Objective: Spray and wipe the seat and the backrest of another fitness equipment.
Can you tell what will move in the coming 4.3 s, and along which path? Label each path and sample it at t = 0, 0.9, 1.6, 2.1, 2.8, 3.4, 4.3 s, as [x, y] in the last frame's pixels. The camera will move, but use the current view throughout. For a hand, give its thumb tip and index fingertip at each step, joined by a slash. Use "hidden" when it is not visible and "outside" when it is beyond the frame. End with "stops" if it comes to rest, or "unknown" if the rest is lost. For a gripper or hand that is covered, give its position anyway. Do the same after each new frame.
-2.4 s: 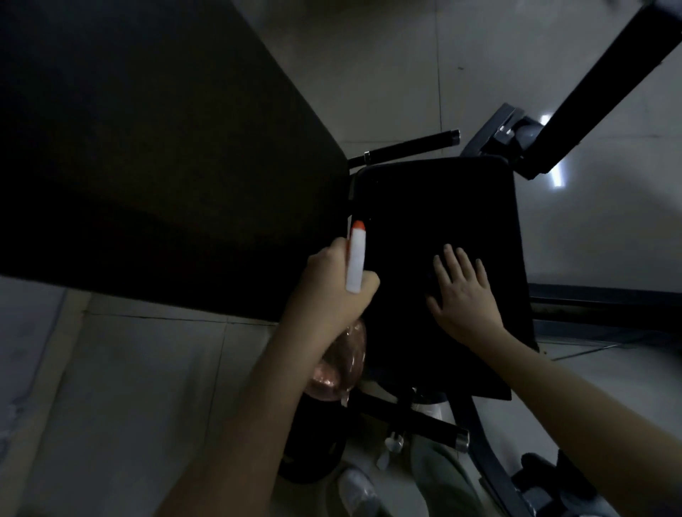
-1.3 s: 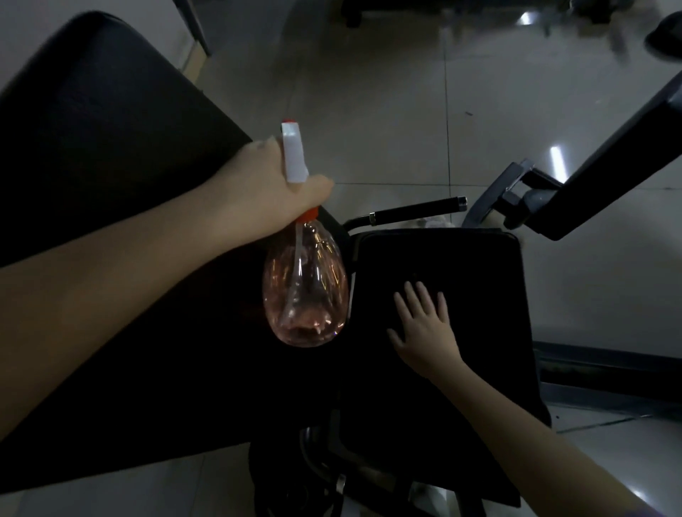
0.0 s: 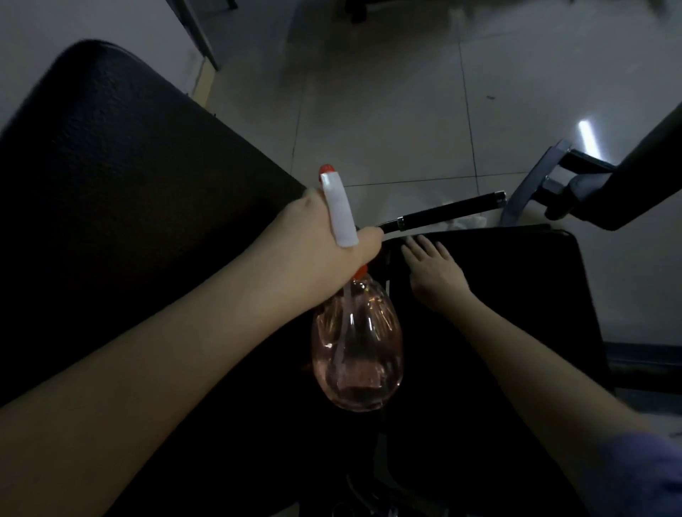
pink spray bottle with white and orange nozzle: [355, 301] [367, 337] [352, 506] outside outside outside outside
black cleaning cloth: hidden hidden [439, 328] [436, 349] [416, 407] [445, 429] [542, 398]
left hand: [382, 221]/[351, 209] [404, 268]/[386, 256] [398, 424]/[387, 415] [395, 493]/[398, 468] outside/[365, 487] outside/[361, 506] outside
right hand: [410, 268]/[404, 237] [411, 282]/[404, 250] [434, 352]/[424, 321] [426, 361]/[408, 330] [411, 430]/[395, 393] [449, 458]/[429, 416] [529, 418]/[521, 375]

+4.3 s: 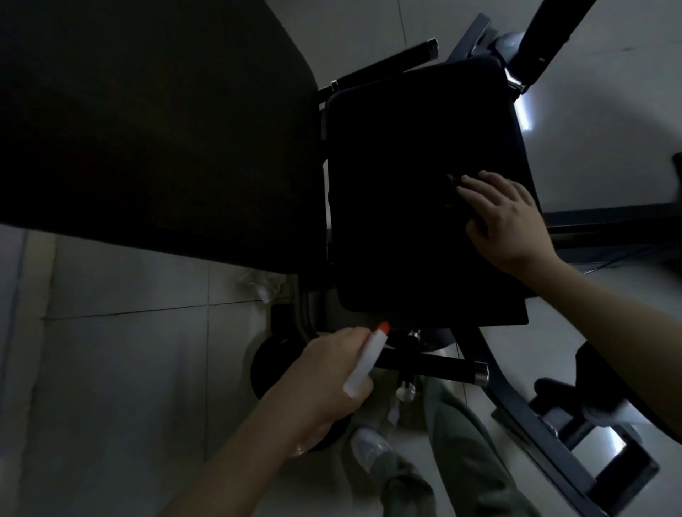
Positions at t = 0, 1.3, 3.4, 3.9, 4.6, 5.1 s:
pink spray bottle with white and orange nozzle: [354, 384] [362, 218] [363, 183] [361, 196] [357, 216] [359, 237]
black cleaning cloth: [477, 200] [479, 201] [376, 94] [386, 124] [400, 167] [414, 164]
left hand: [374, 360]/[385, 333] [376, 150]/[385, 144] [359, 134]/[350, 94] unknown
right hand: [467, 218]/[459, 190] [470, 218]/[462, 192] [369, 122]/[370, 83] unknown

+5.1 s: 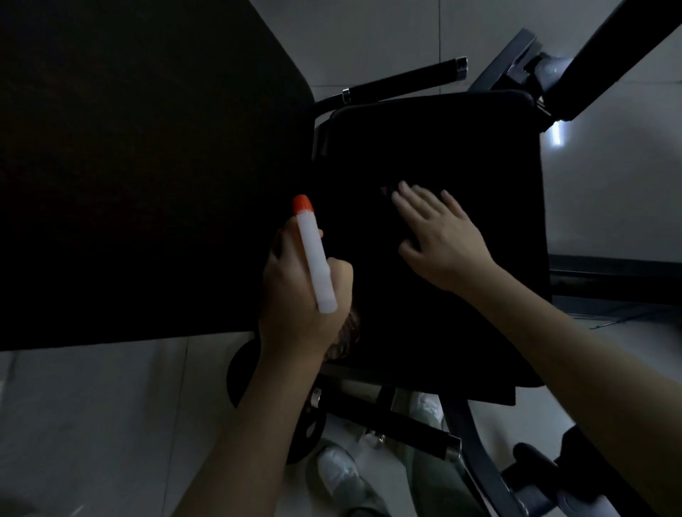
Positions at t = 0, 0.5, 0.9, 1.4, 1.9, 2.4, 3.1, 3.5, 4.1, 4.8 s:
pink spray bottle with white and orange nozzle: [328, 304] [323, 316] [305, 345] [298, 352] [300, 356] [343, 395] [354, 372] [350, 314] [369, 218] [349, 224]
black cleaning cloth: [413, 208] [414, 217] [416, 248] [430, 280] [430, 296] [488, 226] [487, 226] [488, 223] [493, 221] [477, 157]
left hand: [329, 251]/[313, 222] [332, 269]/[323, 232] [313, 304]/[315, 279] [309, 312]/[314, 295] [312, 316]/[319, 300] [367, 373]/[381, 346] [397, 327]/[396, 321] [389, 243]/[390, 248] [391, 148]/[391, 141] [345, 165]/[334, 143]
right hand: [396, 233]/[394, 188] [395, 244]/[397, 201] [399, 277]/[400, 236] [411, 314]/[419, 275] [407, 333]/[417, 291] [478, 254]/[476, 215] [480, 245]/[477, 210] [481, 242]/[480, 209] [481, 242]/[480, 210] [461, 177]/[465, 143]

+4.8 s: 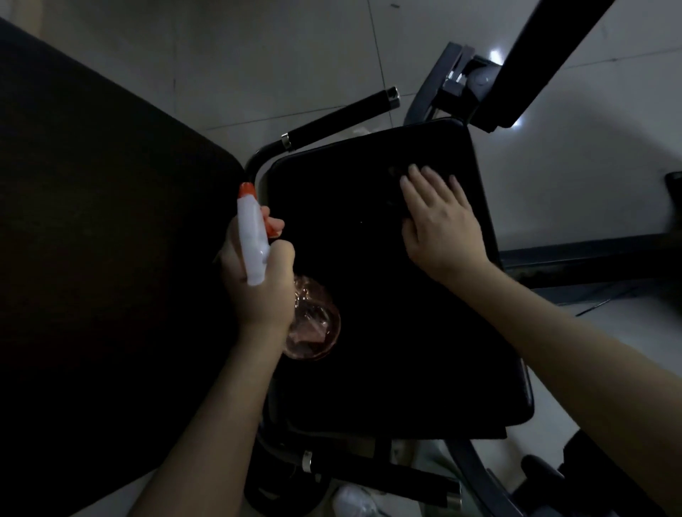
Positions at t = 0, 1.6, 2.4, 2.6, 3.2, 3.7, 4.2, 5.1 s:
pink spray bottle with white and orange nozzle: [296, 293] [297, 290] [294, 328] [290, 328] [283, 333] [286, 337] [377, 416] [362, 368]
black cleaning cloth: [418, 192] [366, 162] [395, 284] [389, 269] [386, 326] [397, 339] [512, 311] [523, 311]
left hand: [278, 237]/[266, 211] [281, 228]/[273, 201] [280, 268]/[275, 241] [276, 272]/[272, 241] [274, 286]/[268, 249] [277, 289]/[271, 258] [410, 388]/[411, 357] [427, 338]/[424, 335]
right hand: [405, 216]/[405, 178] [354, 197]/[354, 153] [382, 336]/[374, 288] [360, 284]/[372, 235] [364, 347]/[382, 299] [373, 382]/[378, 335] [502, 330]/[504, 296] [529, 300]/[512, 289]

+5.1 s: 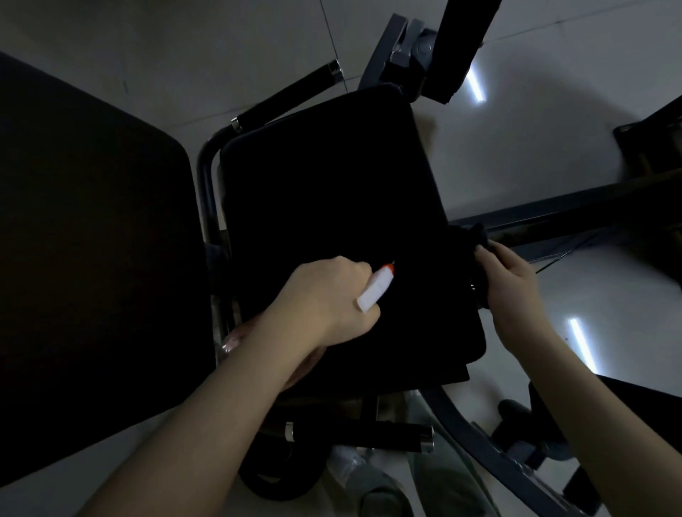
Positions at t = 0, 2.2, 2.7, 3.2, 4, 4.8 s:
pink spray bottle with white and orange nozzle: [320, 325] hidden [267, 244] [270, 243] [290, 255] [302, 328]
black cleaning cloth: [472, 258] [353, 121] [390, 191] [389, 203] [381, 185] [427, 298]
right hand: [475, 246]/[460, 239] [341, 159]/[338, 112] [372, 217]/[382, 167] [380, 251]/[370, 209] [365, 207]/[358, 179] [408, 326]/[400, 286]

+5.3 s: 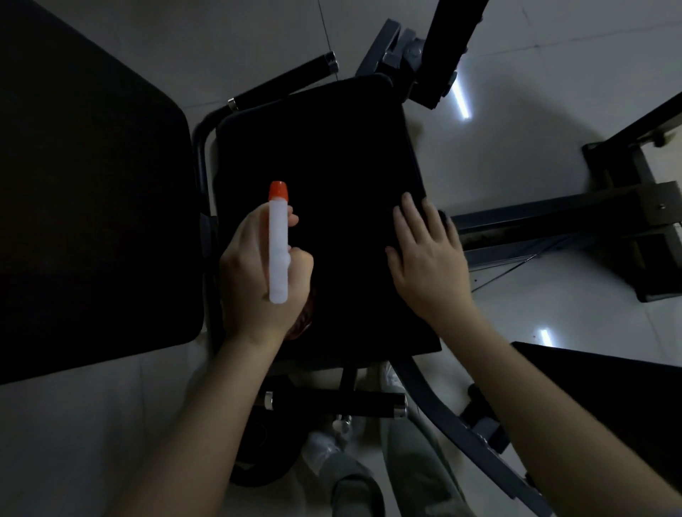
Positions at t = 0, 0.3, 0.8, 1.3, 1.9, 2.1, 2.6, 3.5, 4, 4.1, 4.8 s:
pink spray bottle with white and orange nozzle: [280, 288] [302, 283] [257, 436] outside hidden hidden hidden hidden hidden hidden hidden
black cleaning cloth: [418, 240] [430, 289] [462, 313] [398, 373] [90, 441] outside [13, 115] [24, 56] outside outside hidden
left hand: [285, 243]/[291, 215] [303, 248]/[305, 218] [271, 379]/[275, 333] outside/[46, 483] unknown
right hand: [391, 245]/[399, 210] [403, 297]/[404, 277] [452, 297]/[447, 290] [412, 318]/[366, 325] [15, 301]/outside outside outside outside outside outside unknown

